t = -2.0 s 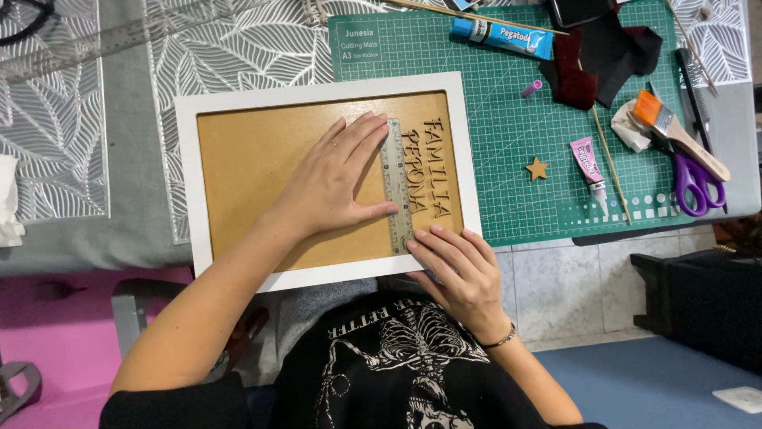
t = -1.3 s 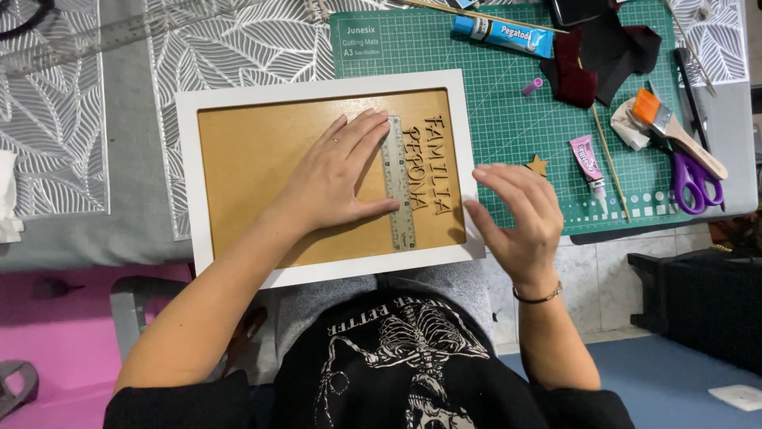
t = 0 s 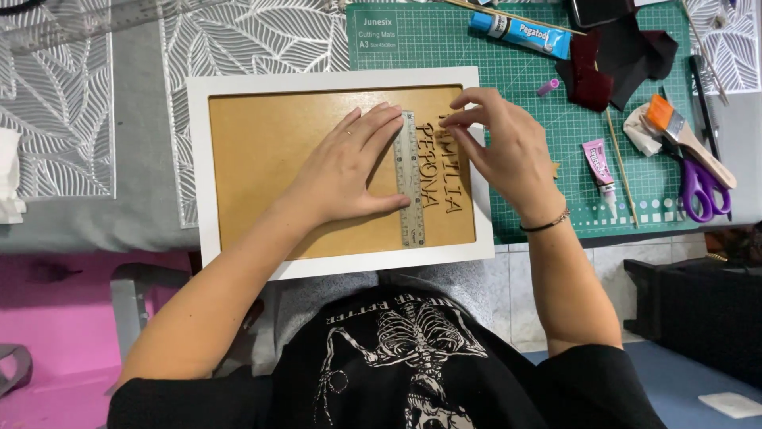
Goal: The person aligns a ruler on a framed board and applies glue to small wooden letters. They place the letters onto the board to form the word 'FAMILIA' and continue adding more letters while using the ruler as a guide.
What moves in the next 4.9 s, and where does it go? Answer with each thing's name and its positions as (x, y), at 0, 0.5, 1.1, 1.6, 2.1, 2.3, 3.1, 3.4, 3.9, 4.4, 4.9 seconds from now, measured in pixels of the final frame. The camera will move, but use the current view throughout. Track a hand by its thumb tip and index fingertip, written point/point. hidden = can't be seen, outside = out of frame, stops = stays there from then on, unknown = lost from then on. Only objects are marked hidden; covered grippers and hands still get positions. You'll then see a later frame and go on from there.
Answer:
wooden letter P: (424, 129) (424, 129) (424, 129) (424, 129) (425, 128) (425, 127) (430, 129) (444, 117) (452, 153) (459, 190) (468, 230)
left hand: (410, 208)/(403, 122) (409, 208)/(403, 122) (411, 207)/(402, 123) (409, 207)/(402, 121) (408, 207)/(403, 121) (408, 207)/(403, 121) (410, 208)/(404, 124) (411, 202)/(402, 123) (408, 206)/(404, 128) (403, 161)/(401, 124) (440, 248)/(441, 227)
right hand: (452, 126)/(455, 103) (448, 123)/(452, 106) (445, 125)/(447, 105) (437, 126)/(443, 104) (432, 126)/(430, 105) (434, 127)/(431, 105) (437, 134)/(431, 110) (451, 120)/(448, 107) (443, 231)/(419, 221) (442, 230)/(420, 224) (466, 237)/(505, 231)

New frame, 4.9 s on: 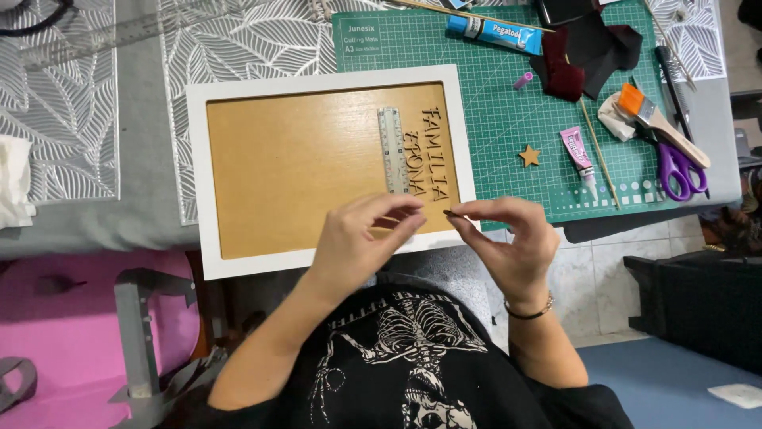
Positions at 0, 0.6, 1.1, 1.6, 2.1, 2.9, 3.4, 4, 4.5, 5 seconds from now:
wooden letter P: (452, 213) (466, 244) (470, 245) (473, 245) stops
small pink glue tube: (579, 156) (579, 156) (576, 150) (629, 246) (576, 261) (572, 266) (564, 270) (567, 266) stops
left hand: (425, 227)/(425, 208) (460, 254)/(461, 245) (468, 252)/(465, 247) (463, 257)/(464, 247) stops
right hand: (450, 217)/(484, 207) (467, 263)/(475, 273) (575, 163)/(587, 156) (624, 254)/(629, 239) (567, 267)/(577, 254) (560, 268)/(576, 258) (549, 271)/(571, 262) (551, 265)/(573, 256) (559, 266)/(580, 256) (555, 270)/(577, 260)

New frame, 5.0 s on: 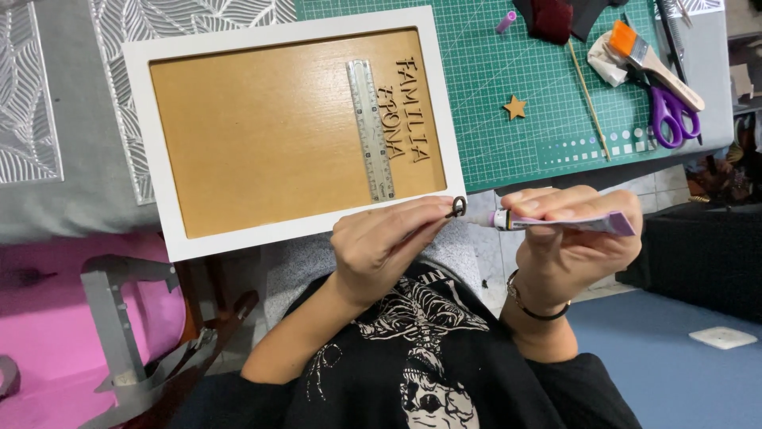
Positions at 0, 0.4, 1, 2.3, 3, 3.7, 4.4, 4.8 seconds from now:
wooden letter P: (457, 207) (454, 208) (455, 212) (454, 214) (451, 214) (452, 214) (450, 199) (451, 183)
small pink glue tube: (557, 222) (560, 222) (551, 215) (559, 203) (560, 221) (554, 234) (574, 112) (556, 110)
left hand: (445, 219)/(446, 210) (444, 221)/(444, 210) (444, 224)/(443, 212) (443, 226)/(443, 215) (440, 226)/(441, 215) (441, 225)/(441, 216) (440, 210)/(444, 198) (438, 191)/(442, 192)
right hand: (539, 224)/(563, 212) (540, 225)/(564, 210) (535, 213)/(554, 204) (542, 206)/(567, 193) (539, 222)/(564, 210) (531, 237)/(558, 224) (567, 109)/(587, 88) (551, 125)/(576, 116)

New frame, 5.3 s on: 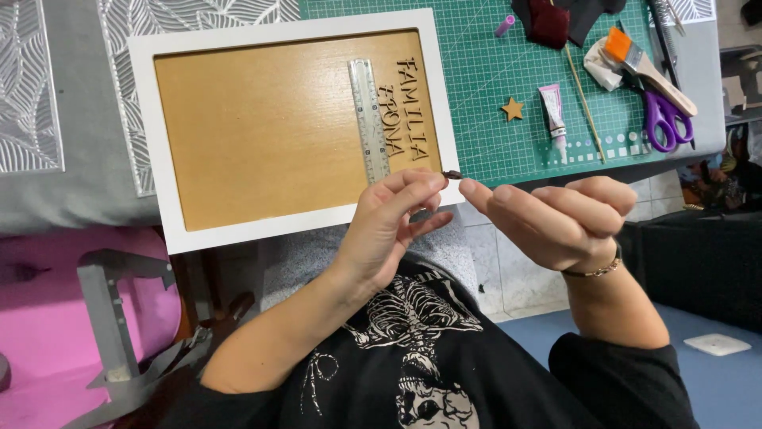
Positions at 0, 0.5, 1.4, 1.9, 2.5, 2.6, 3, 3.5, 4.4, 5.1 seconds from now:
wooden letter P: (451, 175) (444, 172) (416, 62) (382, 63) (384, 62) (388, 54) (411, 183) (391, 203) (389, 206) (391, 209)
left hand: (440, 182)/(438, 191) (439, 180)/(435, 191) (368, 168)/(362, 79) (373, 173)/(365, 86) (377, 177)/(366, 87) stops
right hand: (463, 175)/(486, 189) (460, 178)/(460, 174) (412, 71)/(418, 48) (388, 67)/(388, 53) (388, 68)/(388, 49) (395, 61)/(391, 42) (413, 191)/(416, 175) (390, 210)/(391, 194) (389, 213)/(393, 198) (392, 215)/(393, 203)

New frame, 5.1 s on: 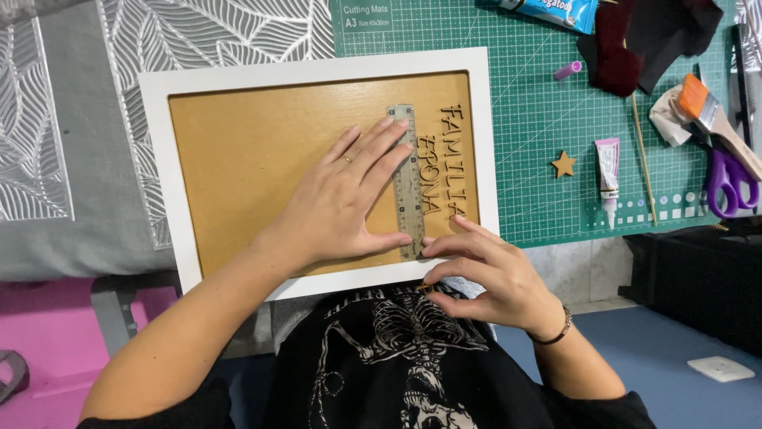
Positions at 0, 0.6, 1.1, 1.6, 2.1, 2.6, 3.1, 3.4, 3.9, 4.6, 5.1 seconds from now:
wooden letter P: (426, 287) (462, 239) (422, 122) stops
left hand: (415, 244)/(412, 144) (412, 244)/(412, 143) (409, 242)/(407, 142) (408, 243)/(403, 138) (411, 243)/(405, 134) (414, 244)/(408, 129) (413, 246)/(410, 120) (412, 247)/(410, 120) (412, 249)/(410, 122) (413, 248)/(405, 123) (410, 246)/(413, 120)
right hand: (427, 293)/(429, 281) (458, 251)/(467, 224) (424, 125)/(427, 110) (427, 126)/(430, 111) (427, 128)/(431, 111) (427, 129)/(431, 113) (429, 127)/(433, 111) (428, 128)/(431, 114) (429, 127)/(434, 113) stops

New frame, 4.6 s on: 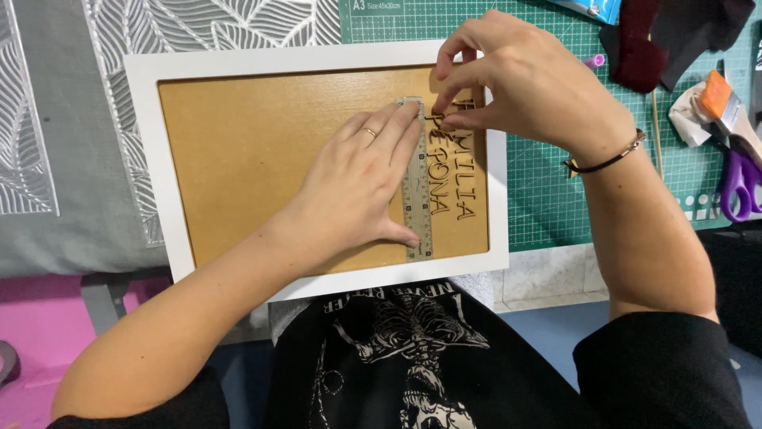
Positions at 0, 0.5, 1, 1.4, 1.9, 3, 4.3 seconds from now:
right hand: (445, 119)/(447, 106) (445, 118)/(447, 109) (453, 117)/(457, 104) (444, 117)/(448, 110) (447, 121)/(443, 107) (445, 121)/(449, 109) (481, 123)/(445, 116)

